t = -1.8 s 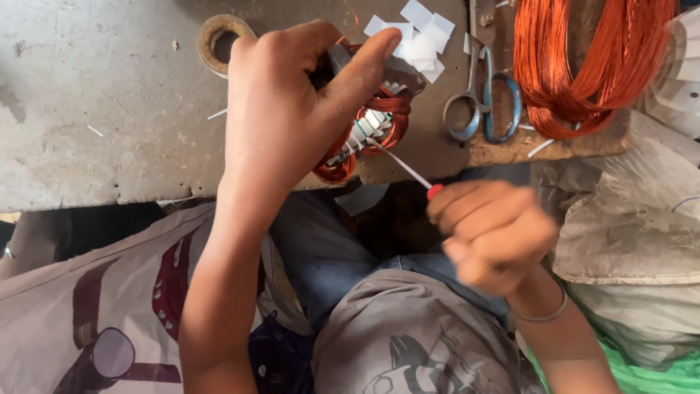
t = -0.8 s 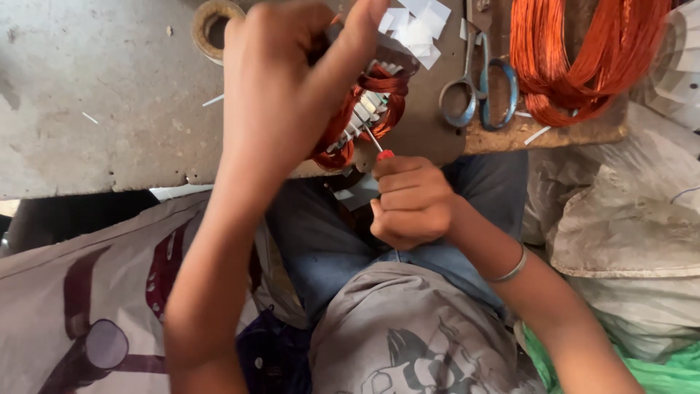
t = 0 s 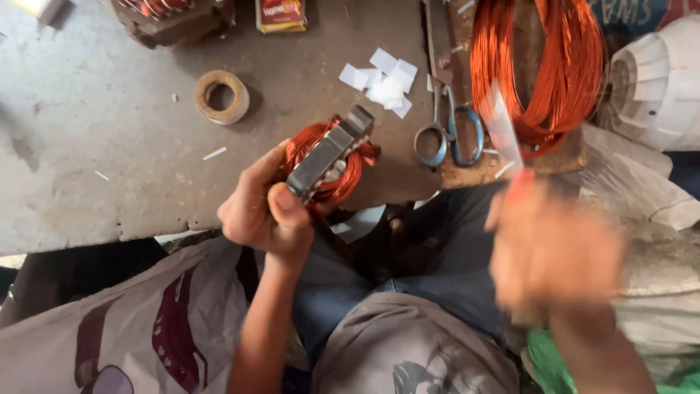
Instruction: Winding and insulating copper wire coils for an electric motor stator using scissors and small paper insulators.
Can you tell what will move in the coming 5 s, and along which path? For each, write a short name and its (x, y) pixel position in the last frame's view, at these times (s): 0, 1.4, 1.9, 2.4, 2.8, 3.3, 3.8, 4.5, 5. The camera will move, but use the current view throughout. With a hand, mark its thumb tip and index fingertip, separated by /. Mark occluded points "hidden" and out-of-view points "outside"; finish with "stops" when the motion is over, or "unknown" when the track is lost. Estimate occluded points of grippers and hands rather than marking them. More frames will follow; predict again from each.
red-handled screwdriver: (521, 175) (472, 60) stops
copper wire coil: hidden hidden (431, 290) (430, 277) (439, 204) (459, 200) (456, 196) (437, 175) (431, 180)
left hand: (287, 171)/(284, 143) (428, 302)/(396, 254) (394, 287)/(402, 284) (405, 243)/(413, 271) (322, 217)/(249, 163) (296, 163)/(312, 142) (310, 156)/(317, 140) (310, 142)/(314, 129) (293, 165)/(301, 151)

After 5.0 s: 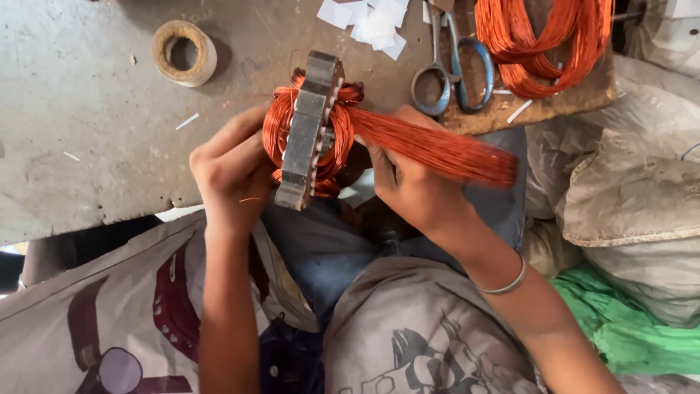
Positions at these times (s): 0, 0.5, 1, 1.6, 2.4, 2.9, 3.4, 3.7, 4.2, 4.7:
copper wire coil: (427, 146) (410, 122) (393, 124) (395, 126) (396, 128) (402, 140) stops
blue-handled scissors: (446, 38) (446, 38) (446, 38) (446, 38) (446, 38) (446, 38) (446, 38) (446, 38) (446, 38) (555, 45)
small white insulating paper piece: hidden hidden hidden hidden hidden hidden outside (461, 254) (426, 234) (415, 230)
left hand: (272, 141)/(278, 125) (295, 145)/(294, 122) (290, 129)/(295, 91) (296, 133)/(304, 110) (304, 119)/(288, 109) (270, 169)/(282, 140) (293, 218)/(289, 212) (432, 269)/(426, 238) (424, 242)/(424, 202) (406, 237)/(407, 221)
right hand: (366, 136)/(363, 127) (363, 127)/(365, 114) (358, 135)/(361, 116) (358, 137)/(360, 110) (358, 136)/(355, 125) (435, 228)/(429, 211) outside (476, 265)/(479, 255) (452, 80)/(477, 54) (571, 31)/(582, 11)

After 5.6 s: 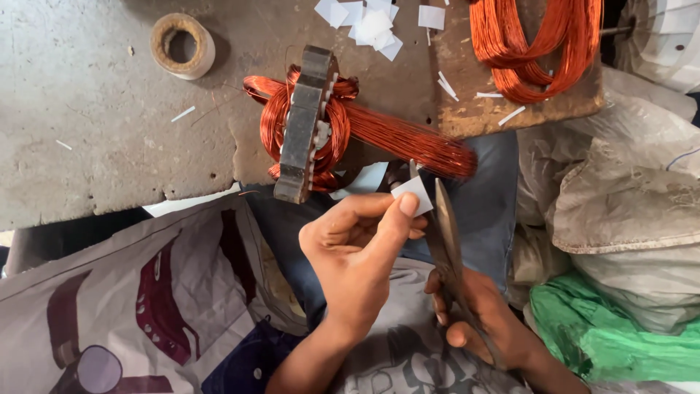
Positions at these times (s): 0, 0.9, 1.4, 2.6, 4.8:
blue-handled scissors: (448, 257) (445, 252) (473, 254) (447, 255) (465, 22)
small white insulating paper piece: (413, 196) (419, 189) (422, 210) (418, 188) (436, 235)
left hand: (405, 202)/(408, 202) (413, 193)/(415, 194) (413, 214)/(395, 195) (410, 191)/(406, 175) (421, 242)/(415, 230)
right hand: (464, 335)/(428, 290) (426, 313)/(430, 295) (444, 318)/(440, 283) (429, 324)/(430, 291) outside

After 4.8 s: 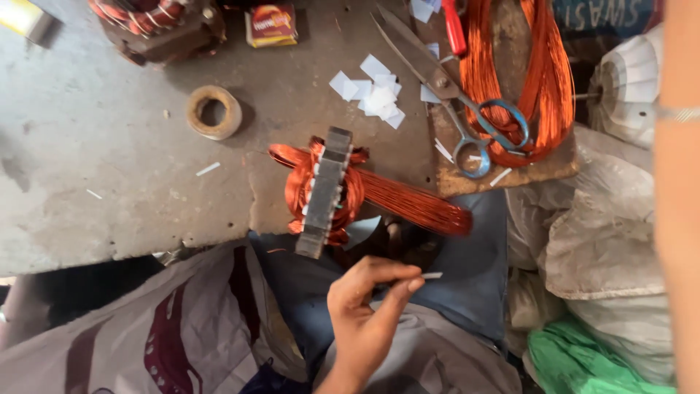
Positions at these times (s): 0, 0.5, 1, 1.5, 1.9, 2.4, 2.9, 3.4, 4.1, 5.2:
motor stator with copper windings: (325, 192) (325, 192) (325, 192) (325, 192) (325, 192) (325, 192) (310, 180) (310, 174) (310, 171) (300, 168)
copper wire coil: (394, 197) (394, 197) (394, 197) (394, 197) (394, 197) (394, 197) (380, 186) (380, 181) (380, 176) (374, 176)
small white insulating paper piece: (430, 276) (428, 274) (436, 275) (426, 274) (408, 301) (382, 279) hidden hidden hidden hidden
left hand: (416, 282)/(411, 271) (417, 281)/(411, 270) (425, 279)/(420, 270) (411, 282)/(409, 269) (386, 298)/(393, 289) (366, 282)/(368, 271) (278, 173)/(277, 153) (296, 164)/(289, 151) stops
right hand: (534, 10)/(538, 14) (523, 164)/(527, 163) unknown

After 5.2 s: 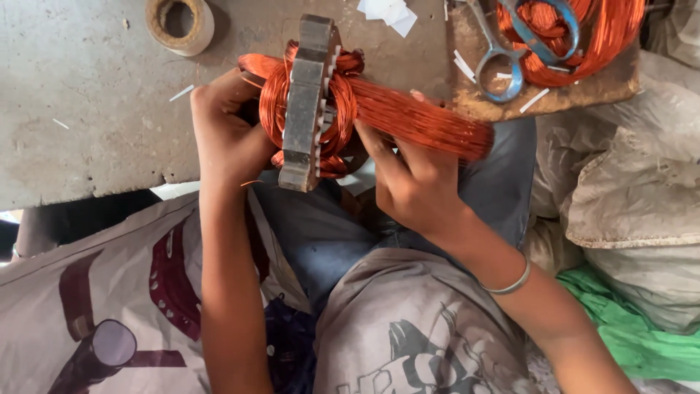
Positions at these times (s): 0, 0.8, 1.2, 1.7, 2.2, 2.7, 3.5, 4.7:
motor stator with copper windings: (308, 103) (314, 98) (323, 91) (336, 92) (320, 95) (316, 99) (314, 106) (316, 109)
copper wire coil: (399, 114) (407, 113) (393, 101) (395, 160) (387, 171) (384, 181) (376, 170) (383, 177)
left hand: (301, 96)/(291, 80) (288, 104)/(278, 89) (316, 180)/(289, 125) (333, 29)/(316, 75) (274, 75)/(305, 46) (280, 88)/(295, 74) (291, 95)/(289, 86) (289, 127)/(292, 101)
right hand: (381, 150)/(358, 117) (381, 166)/(362, 141) (409, 127)/(438, 64) (376, 131)/(400, 112) (375, 135)/(377, 116) (391, 123)/(399, 118) (369, 142)/(398, 110) (356, 145)/(356, 128)

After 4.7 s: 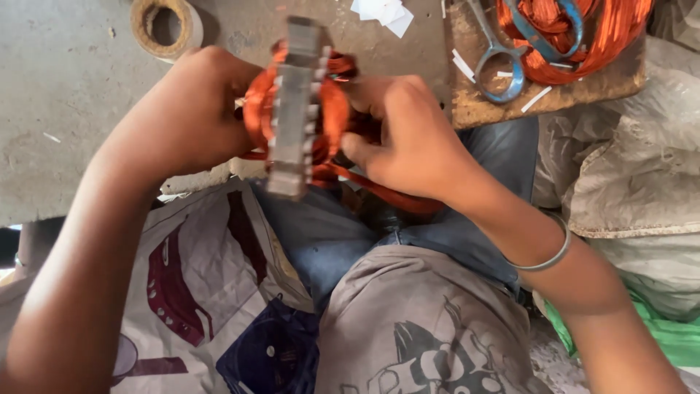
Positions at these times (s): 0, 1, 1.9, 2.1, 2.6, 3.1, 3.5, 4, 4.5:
motor stator with copper windings: (297, 107) (300, 113) (315, 125) (303, 115) (326, 126) (308, 112) (309, 110) (310, 112) (302, 114)
copper wire coil: (370, 173) (365, 179) (359, 206) (350, 197) (351, 195) (345, 190) (347, 187) (346, 193) (339, 192)
left hand: (276, 126)/(278, 99) (280, 137)/(288, 98) (272, 128)/(286, 100) (276, 126)/(293, 94) (284, 115)/(295, 95) (281, 125)/(289, 99) (282, 121)/(287, 94) (282, 110)/(282, 100) (281, 122)/(289, 93)
right hand: (345, 140)/(344, 123) (342, 148)/(334, 121) (322, 160)/(312, 137) (341, 162)/(334, 138) (347, 164)/(332, 136) (343, 155)/(337, 139) (356, 156)/(342, 141) (361, 163)/(345, 147) (357, 174)/(339, 155)

